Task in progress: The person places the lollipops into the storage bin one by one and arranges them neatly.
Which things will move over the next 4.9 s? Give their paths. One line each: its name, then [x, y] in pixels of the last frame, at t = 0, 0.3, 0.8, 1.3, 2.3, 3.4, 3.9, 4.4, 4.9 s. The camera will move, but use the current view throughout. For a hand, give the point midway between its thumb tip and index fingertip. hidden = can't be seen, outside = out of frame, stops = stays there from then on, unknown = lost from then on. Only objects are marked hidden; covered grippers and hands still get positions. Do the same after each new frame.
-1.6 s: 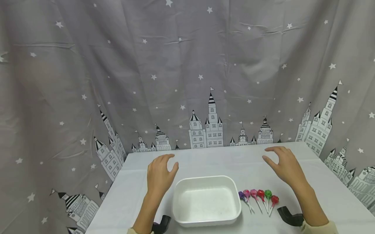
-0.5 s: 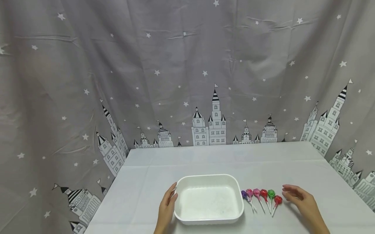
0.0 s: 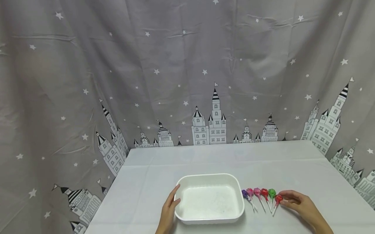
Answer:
red lollipop: [278, 200] [278, 200] [279, 200] [281, 203] [262, 173] [206, 172] [194, 181] [190, 189] [186, 194]
right hand: [272, 196] [271, 197] [271, 197] [274, 199] [255, 171] [200, 171] [188, 179] [183, 188] [181, 191]

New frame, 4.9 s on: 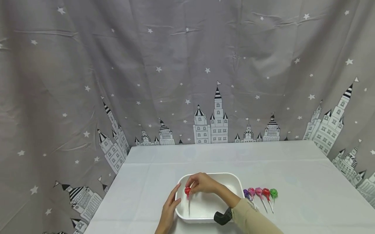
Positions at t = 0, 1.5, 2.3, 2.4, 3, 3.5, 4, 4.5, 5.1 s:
right hand: [182, 190] [182, 193] [191, 186] [197, 182] [247, 167] [267, 177] [268, 186] [264, 189] [265, 190]

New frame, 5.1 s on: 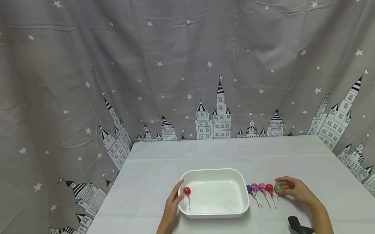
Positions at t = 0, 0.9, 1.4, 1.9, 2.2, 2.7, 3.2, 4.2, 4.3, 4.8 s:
green lollipop: [278, 190] [281, 188] [274, 173] [253, 167] [237, 167] [215, 170] [202, 178] [193, 188] [193, 188] [195, 190]
right hand: [268, 185] [272, 181] [265, 168] [244, 165] [228, 165] [207, 168] [194, 176] [185, 185] [185, 186] [187, 189]

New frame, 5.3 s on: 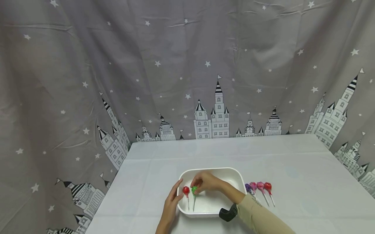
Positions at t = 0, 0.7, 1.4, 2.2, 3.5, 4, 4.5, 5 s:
right hand: [186, 190] [185, 190] [186, 189] [195, 179] [262, 169] [263, 182] [260, 185] [260, 186]

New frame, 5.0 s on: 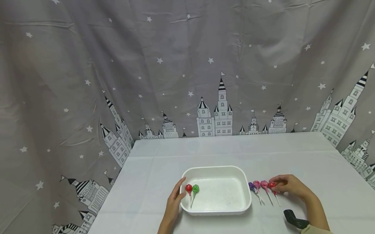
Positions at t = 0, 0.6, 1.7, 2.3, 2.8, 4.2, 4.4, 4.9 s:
red lollipop: [272, 187] [271, 177] [228, 165] [210, 169] [204, 176] [202, 185] stops
right hand: [263, 185] [262, 174] [220, 164] [202, 168] [197, 175] [196, 183] stops

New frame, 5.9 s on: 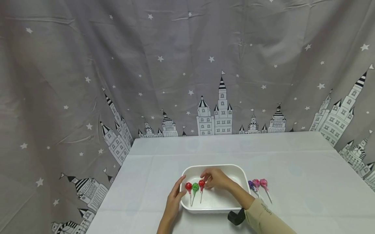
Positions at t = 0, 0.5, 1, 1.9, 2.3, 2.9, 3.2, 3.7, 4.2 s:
right hand: [196, 182] [197, 182] [204, 177] [248, 163] [255, 172] [255, 181] [255, 183] [254, 184] [253, 177]

